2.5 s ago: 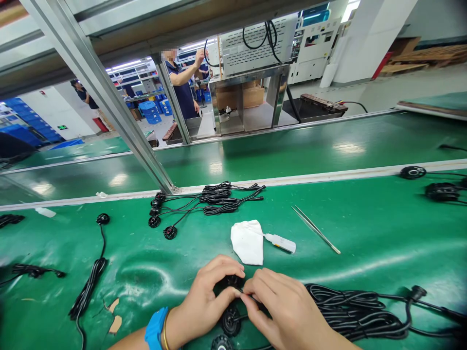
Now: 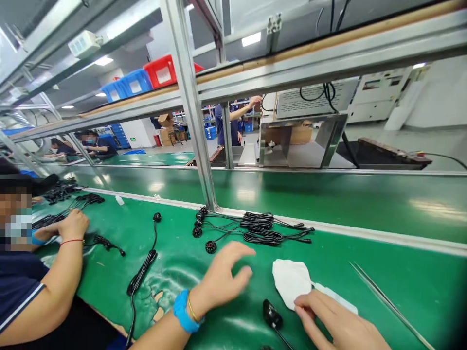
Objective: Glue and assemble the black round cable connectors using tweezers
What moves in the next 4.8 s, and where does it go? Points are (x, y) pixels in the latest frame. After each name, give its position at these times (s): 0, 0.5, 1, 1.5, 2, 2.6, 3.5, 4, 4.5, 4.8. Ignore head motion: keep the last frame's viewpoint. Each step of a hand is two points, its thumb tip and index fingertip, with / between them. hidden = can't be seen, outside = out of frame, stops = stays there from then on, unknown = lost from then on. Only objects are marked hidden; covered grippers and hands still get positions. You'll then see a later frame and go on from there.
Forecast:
black round connector with cable: (199, 218) (197, 215) (210, 221) (269, 277) (273, 288) (278, 306) (276, 302) (275, 310) (282, 310) (283, 311)
left hand: (245, 266)/(253, 250) (199, 216)/(196, 212) (217, 222)/(211, 212) (273, 284)/(275, 266) (272, 282)/(282, 275) (278, 292)/(290, 294) (288, 310)/(286, 289) (289, 313)/(289, 304) (281, 314)/(292, 294) (284, 319)/(296, 303)
right hand: (304, 305)/(298, 308) (247, 235)/(250, 228) (327, 248)/(308, 239) (377, 341)/(362, 323) (302, 324)/(291, 307) (310, 320)/(303, 321) (300, 322)/(291, 312) (299, 326)/(295, 328) (301, 324)/(300, 337) (302, 322)/(300, 337)

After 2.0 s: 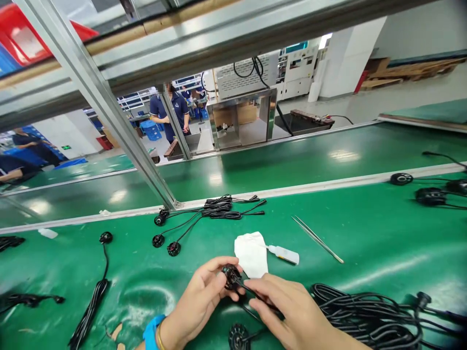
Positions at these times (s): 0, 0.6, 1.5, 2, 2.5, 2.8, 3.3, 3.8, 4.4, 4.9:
black round connector with cable: (232, 276) (238, 292) (237, 288) (235, 298) (242, 293) (244, 294) (238, 285) (239, 287) (242, 290) (242, 293)
left hand: (228, 272)/(237, 260) (232, 282)/(246, 275) (244, 294)/(244, 271) (246, 297)/(246, 286) (241, 299)/(249, 275) (245, 302)/(253, 281) (240, 291)/(241, 267) (244, 297)/(243, 270) (248, 302)/(244, 275) (248, 303)/(244, 276)
right hand: (258, 301)/(246, 290) (263, 295)/(259, 298) (256, 301)/(248, 293) (254, 305)/(253, 308) (257, 301)/(259, 313) (257, 300)/(258, 314) (258, 299)/(252, 293) (259, 297)/(254, 302) (260, 304)/(263, 321) (264, 301)/(263, 319)

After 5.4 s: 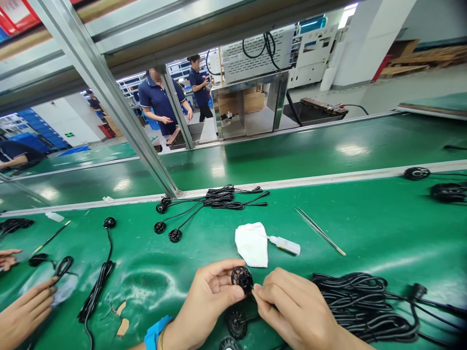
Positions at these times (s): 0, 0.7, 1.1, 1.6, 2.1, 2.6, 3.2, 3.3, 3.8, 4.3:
black round connector with cable: (242, 279) (239, 279) (240, 283) (243, 288) (243, 284) (241, 308) (244, 314) stops
small white glue bottle: (287, 245) (287, 245) (287, 245) (287, 236) (300, 228) (294, 232) (291, 234) (293, 233) (300, 245) (288, 265)
left hand: (248, 291)/(245, 263) (250, 293)/(242, 270) (251, 297)/(245, 271) (254, 305)/(249, 280) (250, 300)/(248, 278) (253, 341)/(253, 307) (238, 269)/(234, 255) stops
right hand: (261, 286)/(263, 307) (257, 289)/(255, 299) (254, 295)/(257, 294) (280, 238)/(280, 237) (287, 226)/(287, 223) (282, 234)/(282, 227) (280, 235)/(280, 230) (281, 234)/(280, 230) (286, 243)/(285, 245) (276, 266)/(273, 258)

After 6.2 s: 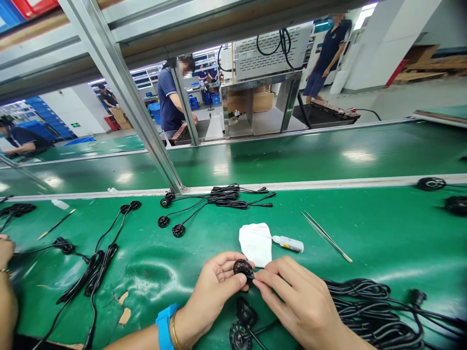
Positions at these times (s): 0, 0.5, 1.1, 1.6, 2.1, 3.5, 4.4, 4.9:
black round connector with cable: (243, 270) (241, 275) (244, 284) (244, 274) (235, 274) (238, 274) stops
metal tweezers: (327, 236) (327, 236) (327, 236) (327, 236) (311, 230) (276, 277) (277, 298) (271, 289)
left hand: (251, 276)/(249, 261) (248, 285)/(247, 268) (249, 295)/(247, 276) (256, 289)/(248, 262) (251, 283)/(247, 263) (249, 287)/(253, 278) (250, 290)/(255, 283) (248, 293)/(257, 285)
right hand: (263, 279)/(256, 280) (263, 284)/(259, 290) (266, 287)/(269, 297) (270, 284)/(273, 279) (320, 228)/(325, 233) (263, 275)/(257, 276) (261, 288)/(253, 294) (258, 285)/(251, 291)

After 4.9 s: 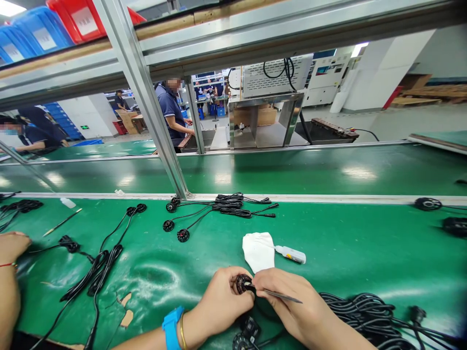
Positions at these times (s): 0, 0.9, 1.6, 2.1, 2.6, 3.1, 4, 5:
black round connector with cable: (244, 284) (242, 285) (242, 285) (241, 282) (244, 276) (247, 283) (241, 295) (238, 279)
black round connector with cable: (183, 235) (183, 235) (183, 235) (183, 235) (183, 235) (183, 235) (183, 235) (182, 214)
metal tweezers: (276, 294) (272, 300) (316, 241) (321, 251) stops
left hand: (252, 300)/(260, 292) (256, 302)/(260, 297) (250, 304)/(252, 283) (253, 302)/(248, 275) (258, 292)/(252, 268) (254, 291)/(260, 279) (193, 227)/(190, 215) (178, 219)/(177, 209)
right hand: (263, 291)/(256, 297) (263, 293)/(255, 303) (314, 240)/(310, 231) unknown

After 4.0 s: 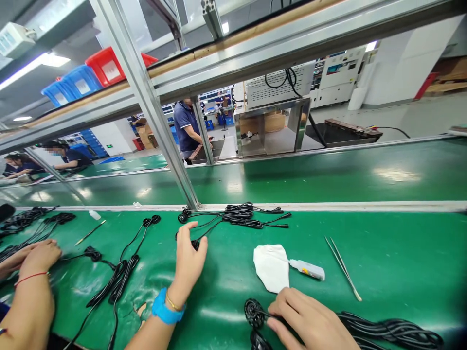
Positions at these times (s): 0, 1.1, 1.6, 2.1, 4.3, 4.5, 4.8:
black round connector with cable: (254, 312) (250, 294) (250, 294) hidden hidden hidden hidden
black round connector with cable: (195, 245) (191, 225) (206, 240) hidden (253, 291) (255, 287) (261, 290)
left hand: (203, 238)/(200, 226) (188, 230)/(188, 219) (211, 241)/(214, 230) unknown
right hand: (276, 316)/(275, 320) (231, 215)/(232, 208) (334, 219)/(326, 213) (373, 303)/(356, 295) unknown

